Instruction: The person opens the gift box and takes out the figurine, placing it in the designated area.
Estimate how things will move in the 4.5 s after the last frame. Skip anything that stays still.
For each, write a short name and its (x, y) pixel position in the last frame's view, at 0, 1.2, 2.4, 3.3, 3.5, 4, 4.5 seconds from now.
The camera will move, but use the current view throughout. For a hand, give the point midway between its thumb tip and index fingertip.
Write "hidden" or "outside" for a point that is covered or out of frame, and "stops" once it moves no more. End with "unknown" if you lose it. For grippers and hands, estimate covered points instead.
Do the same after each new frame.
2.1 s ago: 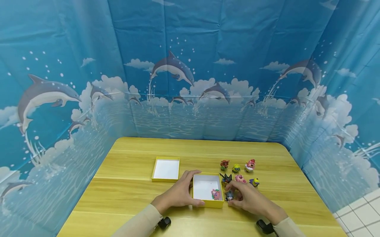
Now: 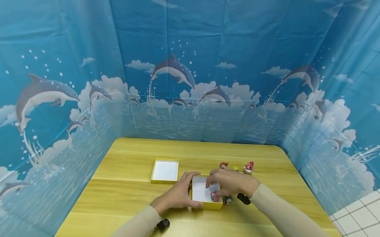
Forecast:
small pink and green figurine: (214, 196) (212, 192) (214, 184) (215, 185) (216, 185) (221, 183) (225, 182)
right hand: (216, 194) (216, 194) (217, 185) (218, 185) (220, 185) (224, 183) (229, 183)

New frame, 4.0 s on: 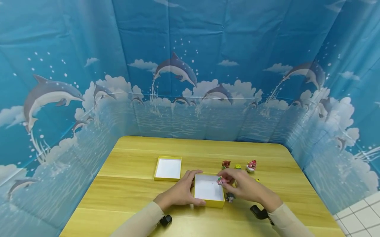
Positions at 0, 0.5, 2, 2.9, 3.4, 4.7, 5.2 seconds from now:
small pink and green figurine: (222, 180) (226, 180) (243, 185) (245, 194) (245, 195) stops
right hand: (226, 181) (230, 181) (244, 183) (248, 196) (248, 198) (249, 199) (249, 195)

